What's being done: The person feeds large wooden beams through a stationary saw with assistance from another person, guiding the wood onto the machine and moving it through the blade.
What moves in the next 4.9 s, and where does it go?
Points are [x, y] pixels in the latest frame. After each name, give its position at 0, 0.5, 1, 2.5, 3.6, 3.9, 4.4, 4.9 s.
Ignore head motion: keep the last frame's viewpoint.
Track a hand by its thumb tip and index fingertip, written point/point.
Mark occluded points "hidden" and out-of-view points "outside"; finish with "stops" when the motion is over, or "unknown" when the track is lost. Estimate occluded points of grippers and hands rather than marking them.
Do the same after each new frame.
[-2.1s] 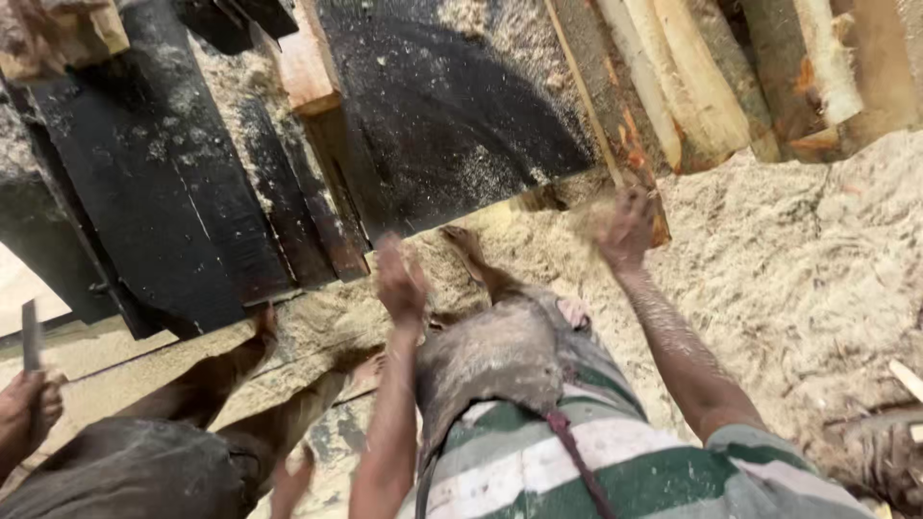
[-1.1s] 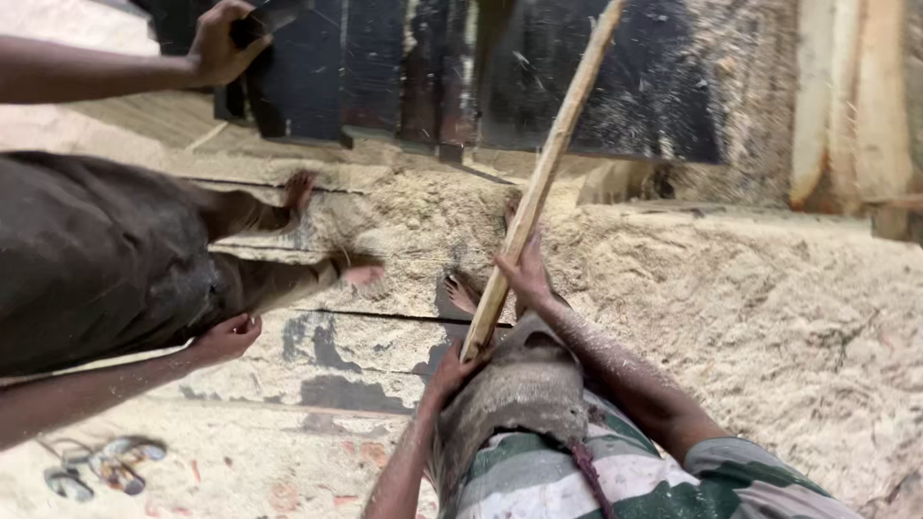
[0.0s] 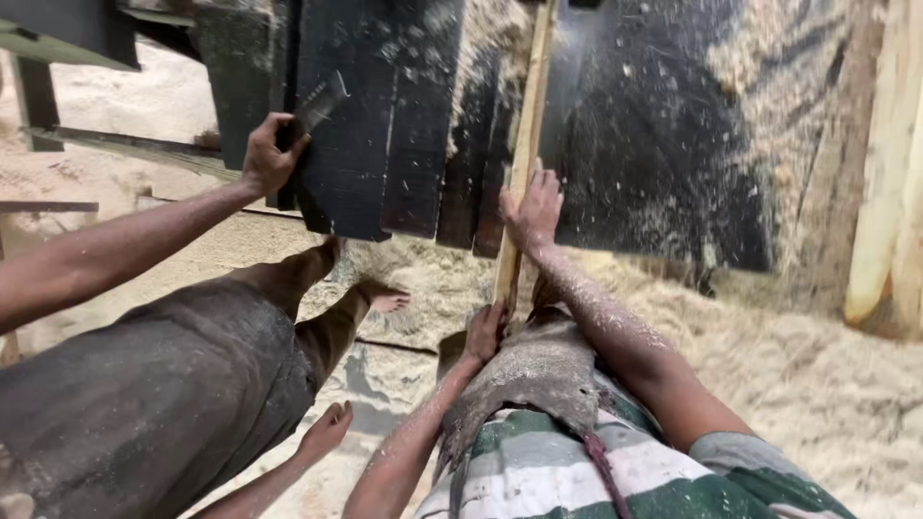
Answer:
thin tan wooden slat: [526, 144] [531, 114] [540, 84] [540, 3] hidden hidden hidden hidden
pinkish squared wooden beam: hidden hidden [753, 84] [720, 73] [498, 164] [500, 119] [538, 95] [513, 34]
left hand: [500, 302]/[501, 297] [534, 259]/[482, 239] [523, 246]/[504, 212] [572, 100]/[520, 46] [478, 308]/[487, 285] [488, 216]/[476, 222] [508, 249]/[503, 231] [488, 159]/[493, 147]
right hand: [507, 182]/[544, 155] [499, 156]/[548, 122] [511, 201]/[539, 177] [686, 105]/[766, 69] [470, 216]/[515, 184] [482, 134]/[526, 104] [497, 195]/[556, 161] [490, 108]/[544, 59]

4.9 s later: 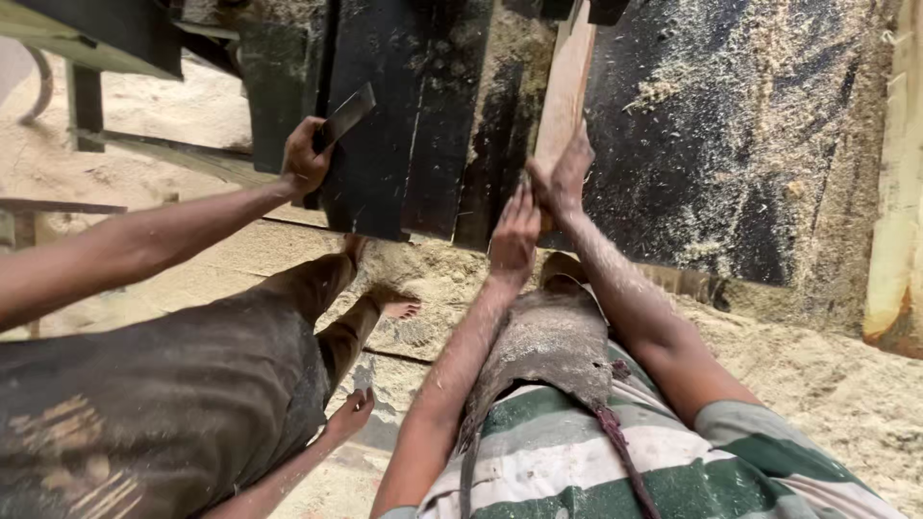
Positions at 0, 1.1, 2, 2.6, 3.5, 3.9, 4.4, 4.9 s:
pinkish squared wooden beam: [564, 101] hidden hidden [716, 70] [716, 70] [716, 70] [716, 70] [620, 157]
pale tapered wooden plank: hidden outside [633, 273] [506, 177] [536, 99] [523, 54] [562, 23] [600, 44]
left hand: [528, 211]/[534, 200] [563, 291]/[561, 283] [565, 367]/[545, 355] [524, 308]/[494, 305] [552, 200]/[516, 147] [537, 174]/[531, 138] [534, 205]/[526, 180] [572, 283]/[545, 259]
right hand: [530, 162]/[586, 123] [837, 266]/outside [549, 330]/[601, 284] [497, 245]/[556, 206] [545, 121]/[579, 91] [576, 126]/[580, 106] [609, 13]/outside [593, 191]/[625, 167]

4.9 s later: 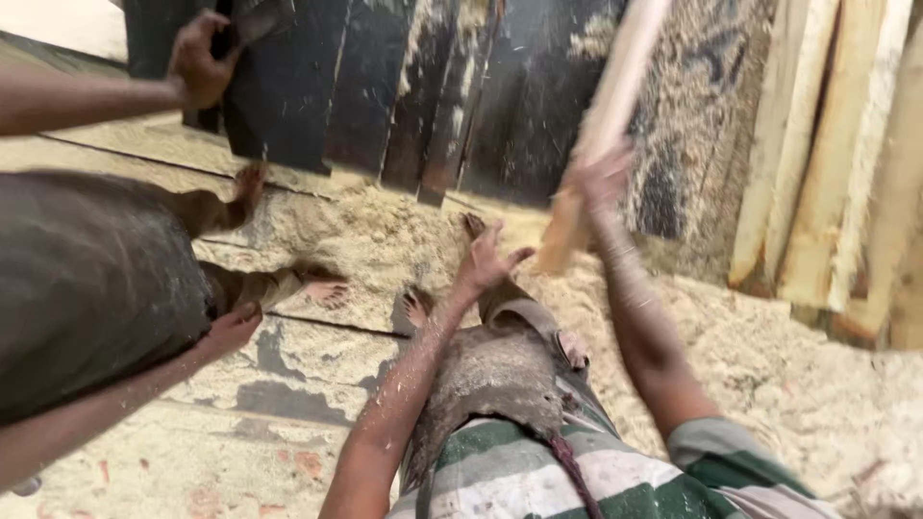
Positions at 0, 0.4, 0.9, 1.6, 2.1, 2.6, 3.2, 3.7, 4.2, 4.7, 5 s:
pinkish squared wooden beam: [609, 123] [492, 175] [489, 52] outside outside hidden hidden hidden hidden hidden hidden
pale tapered wooden plank: outside [641, 23] [696, 67] [696, 67] [691, 89] [554, 174] [490, 98] [498, 95] [520, 48] outside [477, 11]
left hand: [528, 247]/[502, 220] [460, 300]/[464, 292] [467, 165]/[452, 175] [488, 151]/[495, 133] [488, 57]/[503, 17] [473, 297]/[460, 297] [458, 247]/[455, 269] [478, 244]/[443, 198] [486, 206]/[473, 161] [516, 46]/[520, 11] [455, 58]/[451, 45]
right hand: [554, 156]/[588, 136] [459, 224]/[497, 205] [475, 75]/[512, 69] [499, 73]/[539, 65] [671, 110]/[730, 92] [499, 237]/[520, 228] [467, 143]/[506, 131] [484, 148]/[492, 134] [495, 155]/[512, 135] [553, 8]/outside [634, 146]/[666, 126]

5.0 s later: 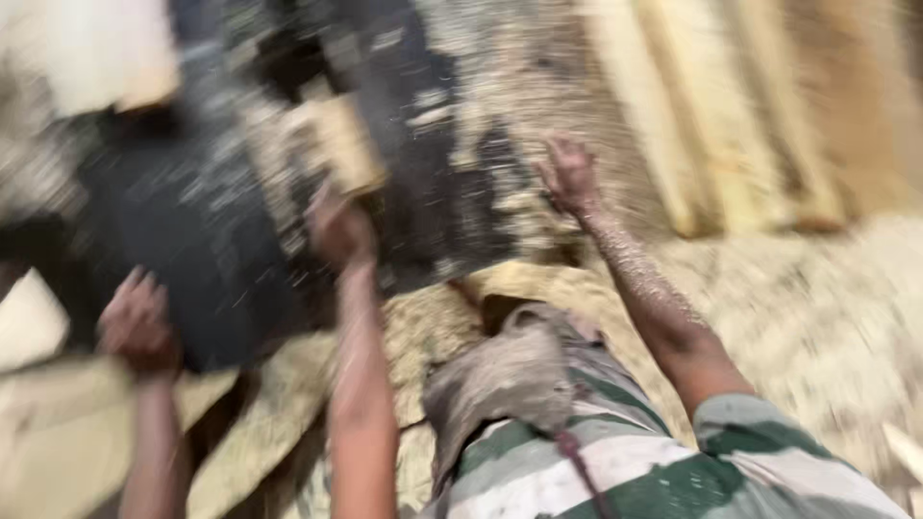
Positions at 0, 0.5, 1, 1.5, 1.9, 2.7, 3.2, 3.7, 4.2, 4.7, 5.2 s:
pale tapered wooden plank: [339, 141] [379, 121] [379, 121] [379, 121] hidden hidden hidden hidden hidden hidden hidden
pale thick plank with a dark knot: [728, 115] [754, 138] [558, 204] [477, 207] [457, 221] [388, 141] [377, 113] [359, 84] [370, 114] stops
long yellowish slab with bark: [649, 115] [649, 115] [649, 115] [649, 115] [649, 115] [649, 115] [649, 115] [649, 115] [649, 115] [669, 145] [494, 222]
left hand: [344, 188]/[336, 180] [477, 305]/[469, 287] [519, 336]/[487, 300] [467, 326]/[463, 309] [476, 314]/[434, 289] [440, 269]/[381, 238] [419, 163]/[350, 126] [373, 169]/[357, 134] [364, 168]/[343, 138] [425, 331]/[416, 316] [477, 313]/[470, 308]
right hand: [547, 157]/[565, 123] [717, 165]/[790, 129] [499, 287]/[543, 267] [469, 263]/[516, 228] [443, 276]/[488, 221] [398, 214]/[428, 153] [364, 112]/[401, 56] [400, 98]/[399, 79] [488, 153]/[514, 110] [666, 186]/[729, 163] [491, 289]/[494, 281]

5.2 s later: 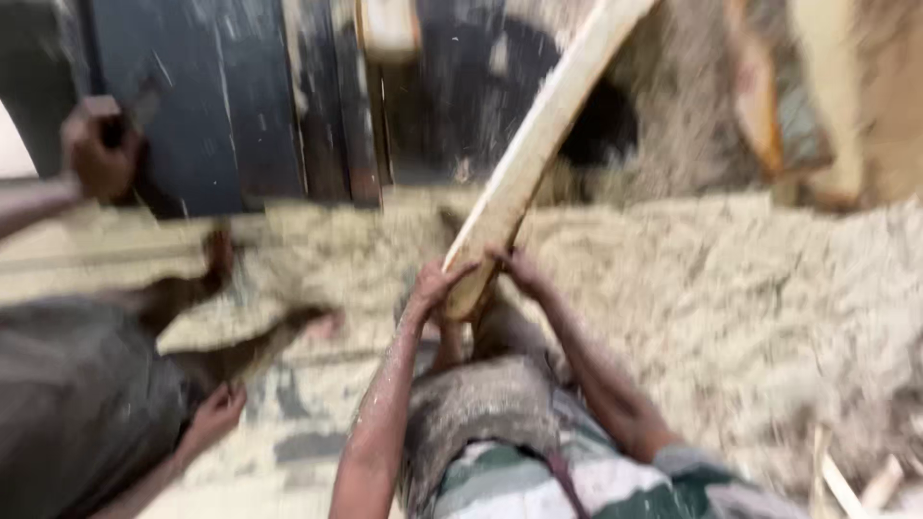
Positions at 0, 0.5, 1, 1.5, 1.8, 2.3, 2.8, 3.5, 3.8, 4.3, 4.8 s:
pale thick plank with a dark knot: [388, 26] [388, 26] [388, 26] [388, 26] [388, 26] [388, 26] [388, 26] outside [453, 74] [370, 130] [361, 93]
long yellowish slab with bark: [541, 144] [427, 225] [335, 222] [310, 114] [298, 58] [252, 87] outside outside stops
left hand: [477, 263]/[466, 260] [454, 395]/[440, 375] [413, 369]/[405, 362] [440, 266]/[389, 229] [444, 198]/[367, 146] [407, 209]/[362, 159] [370, 173]/[362, 135] [343, 96]/[332, 79] [431, 207]/[408, 196] [382, 265]/[383, 273] [365, 207]/[322, 197]
right hand: [489, 246]/[489, 242] [429, 316]/[487, 265] [368, 299]/[423, 233] [384, 219]/[430, 156] [398, 157]/[441, 100] [393, 134]/[411, 102] [406, 125]/[412, 98] [532, 27]/outside [435, 171]/[491, 140] [342, 188]/[387, 149] [348, 85]/[384, 50]

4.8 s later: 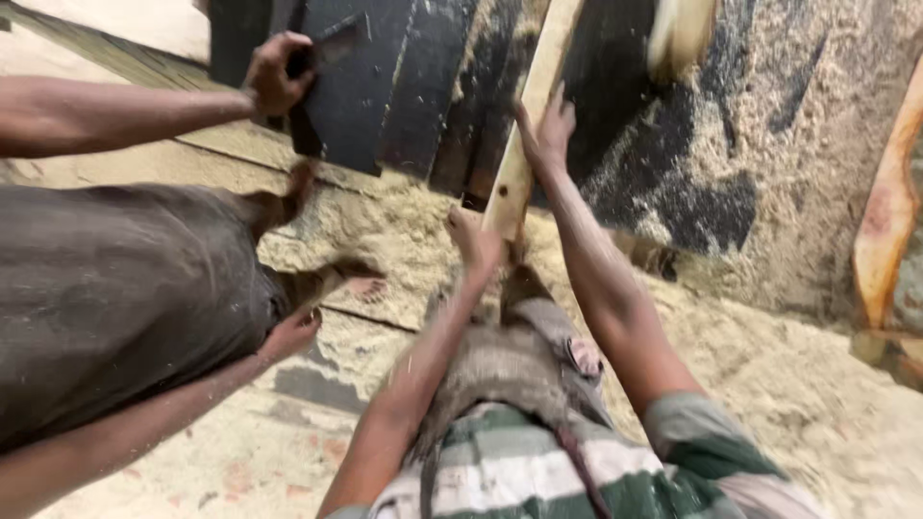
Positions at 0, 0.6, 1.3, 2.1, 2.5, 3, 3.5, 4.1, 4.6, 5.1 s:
pale thick plank with a dark knot: [531, 123] [584, 69] [578, 35] hidden hidden hidden hidden hidden hidden hidden
long yellowish slab with bark: [682, 36] [682, 36] [684, 154] [533, 202] [576, 98] [561, 85] [565, 118] [593, 43] [581, 17] hidden
pale slab with greenish bark: hidden hidden hidden hidden [840, 89] [840, 89] [840, 89] [840, 89] [833, 89] [633, 161]
left hand: [487, 225]/[450, 201] [526, 167]/[543, 133] [572, 238]/[557, 230] [479, 339]/[468, 333] [548, 275]/[503, 212] [561, 191]/[516, 126] [494, 243]/[511, 214] [523, 143]/[549, 111] [542, 83]/[532, 62] [537, 281]/[522, 284]
right hand: [520, 110]/[564, 89] [577, 127]/[589, 108] [622, 175]/[674, 170] [483, 249]/[534, 214] [505, 204]/[553, 184] [516, 126]/[564, 105] [551, 214]/[558, 191] [589, 112]/[599, 92] [772, 137]/[878, 132] [554, 246]/[552, 255]

